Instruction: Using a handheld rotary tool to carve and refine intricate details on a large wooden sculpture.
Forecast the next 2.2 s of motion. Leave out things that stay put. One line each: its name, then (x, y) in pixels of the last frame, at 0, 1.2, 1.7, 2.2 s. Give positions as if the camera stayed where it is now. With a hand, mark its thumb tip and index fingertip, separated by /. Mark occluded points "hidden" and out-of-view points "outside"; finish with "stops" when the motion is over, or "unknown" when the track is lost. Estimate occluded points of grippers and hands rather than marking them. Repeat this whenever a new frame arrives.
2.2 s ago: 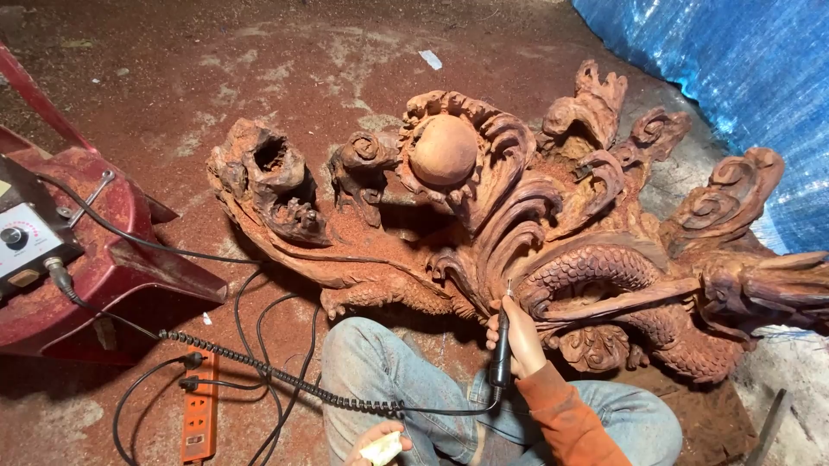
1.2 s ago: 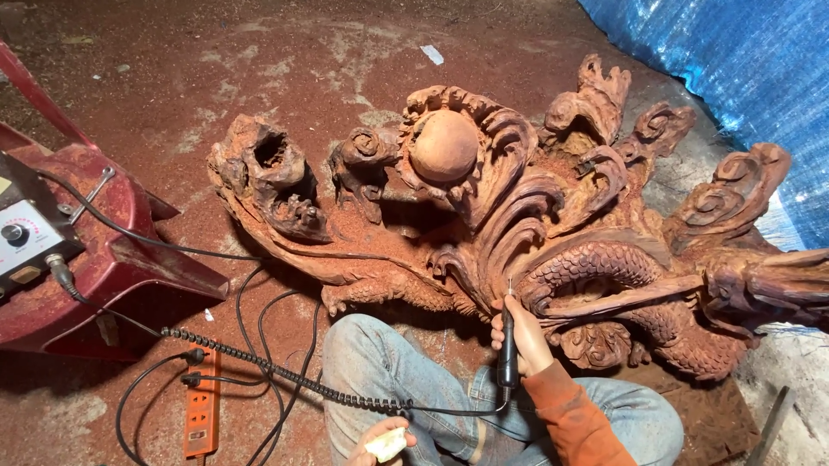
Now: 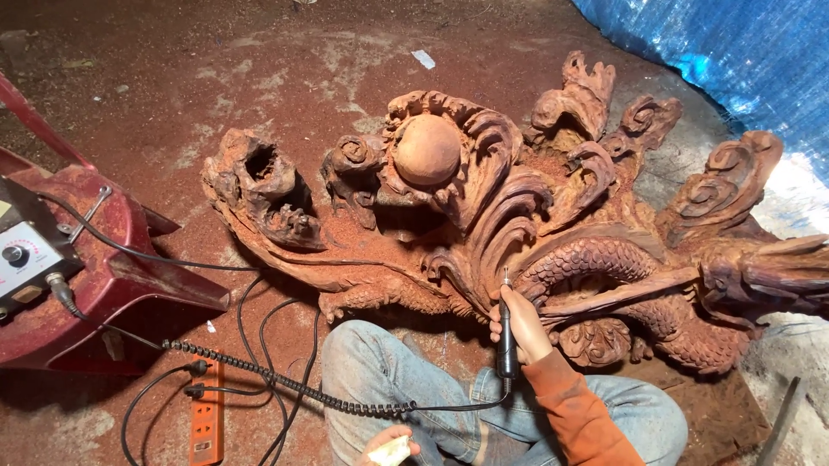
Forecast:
black handheld rotary carving tool: (506, 337) (511, 329) (509, 352) (514, 398)
left hand: (384, 460)/(411, 428) (391, 444)/(411, 428) (391, 442)/(414, 422) outside
right hand: (506, 289)/(494, 296) (512, 280)/(499, 291) (506, 303)/(494, 312) (515, 351)/(500, 357)

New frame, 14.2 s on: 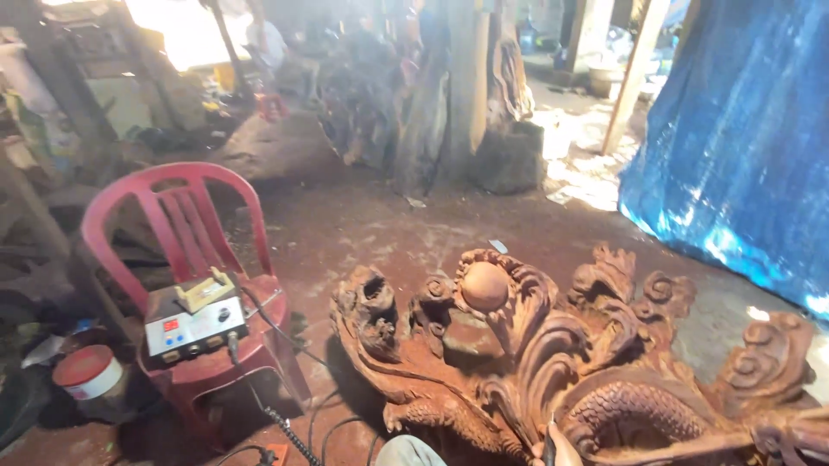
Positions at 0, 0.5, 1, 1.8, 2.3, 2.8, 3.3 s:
black handheld rotary carving tool: (549, 450) (524, 450) outside outside stops
right hand: (555, 415)/(540, 421) (528, 402)/(515, 396) (518, 425)/(508, 431) (529, 442)/(513, 449) stops

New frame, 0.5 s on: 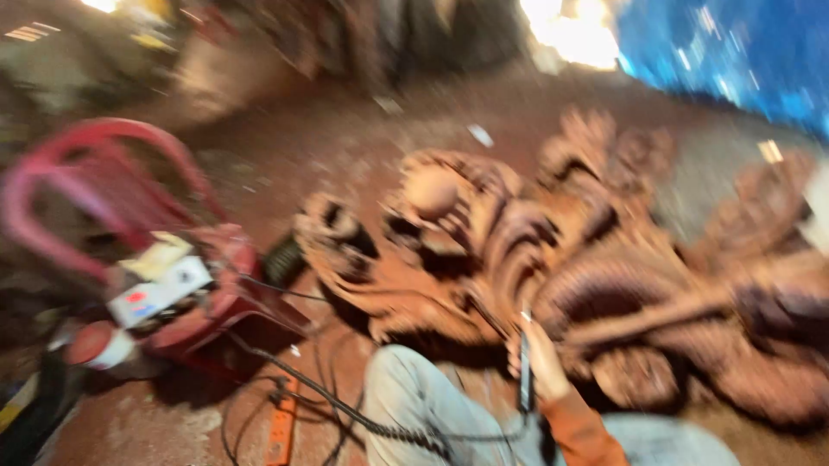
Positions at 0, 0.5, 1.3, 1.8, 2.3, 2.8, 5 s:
black handheld rotary carving tool: (525, 368) (524, 396) (532, 411) (533, 412) (534, 413) (535, 415) (530, 403)
right hand: (525, 323)/(513, 319) (516, 346)/(507, 352) (528, 360)/(513, 367) (529, 360)/(516, 370) (528, 362)/(515, 371) (529, 363)/(513, 370) (523, 352)/(509, 362)

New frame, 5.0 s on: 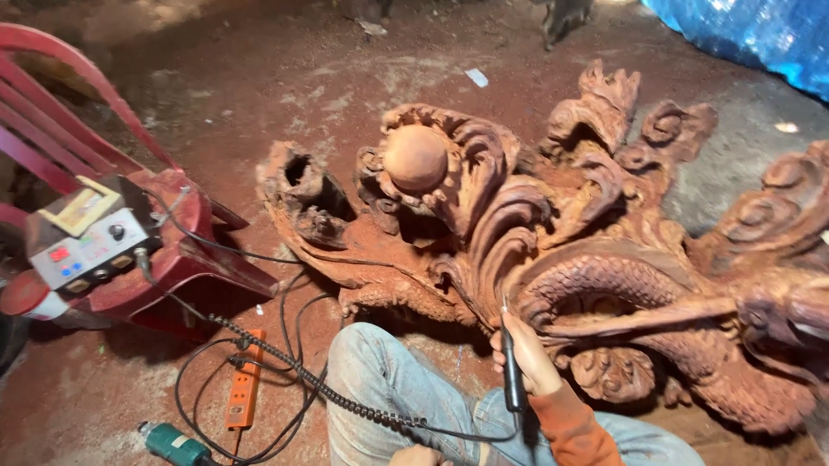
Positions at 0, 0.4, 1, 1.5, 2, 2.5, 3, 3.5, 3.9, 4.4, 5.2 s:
black handheld rotary carving tool: (510, 365) (513, 367) (516, 372) (511, 358) (513, 347) (513, 345) (509, 348) (509, 351) (512, 353) (514, 356) (517, 359)
left hand: (452, 464)/outside outside outside outside outside stops
right hand: (507, 313)/(492, 322) (510, 315)/(495, 324) (513, 320)/(499, 330) (514, 306)/(497, 310) (524, 299)/(509, 303) (525, 297)/(511, 301) (520, 299)/(508, 305) (519, 303)/(504, 305) (519, 302)/(504, 306) (519, 308)/(506, 309) (523, 310)/(508, 315)

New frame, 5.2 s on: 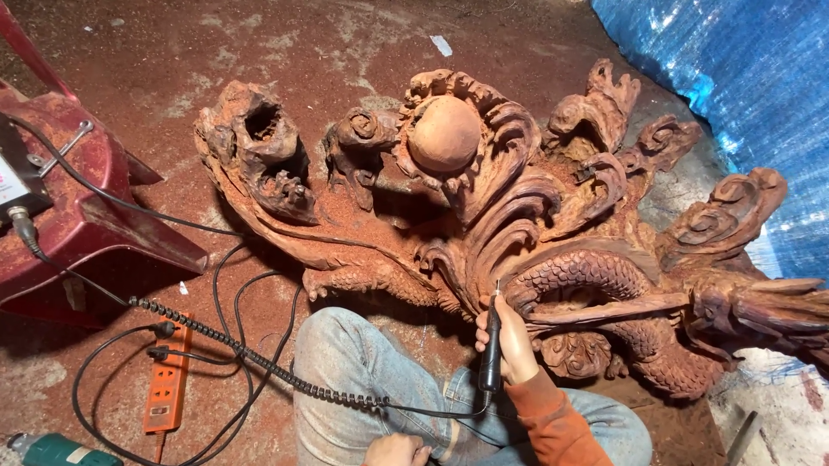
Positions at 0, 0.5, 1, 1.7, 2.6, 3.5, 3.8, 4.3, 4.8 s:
black handheld rotary carving tool: (492, 344) (494, 342) (498, 341) (502, 338) (500, 333) (503, 322) (501, 326) (503, 329) (507, 337)
left hand: (425, 451)/(413, 457) (424, 452)/(416, 453) (426, 452)/(416, 457) (426, 450)/(418, 454) (428, 449)/(419, 457) (437, 447)/(424, 450) (439, 444)/(424, 448) (439, 445)/(427, 448) (429, 438)/(422, 436)
right hand: (501, 298)/(483, 301) (502, 294)/(484, 300) (501, 294)/(485, 303) (506, 289)/(488, 294) (508, 284)/(493, 290) (519, 272)/(501, 281) (513, 278)/(496, 285) (512, 280)/(498, 288) (515, 289)/(502, 294)

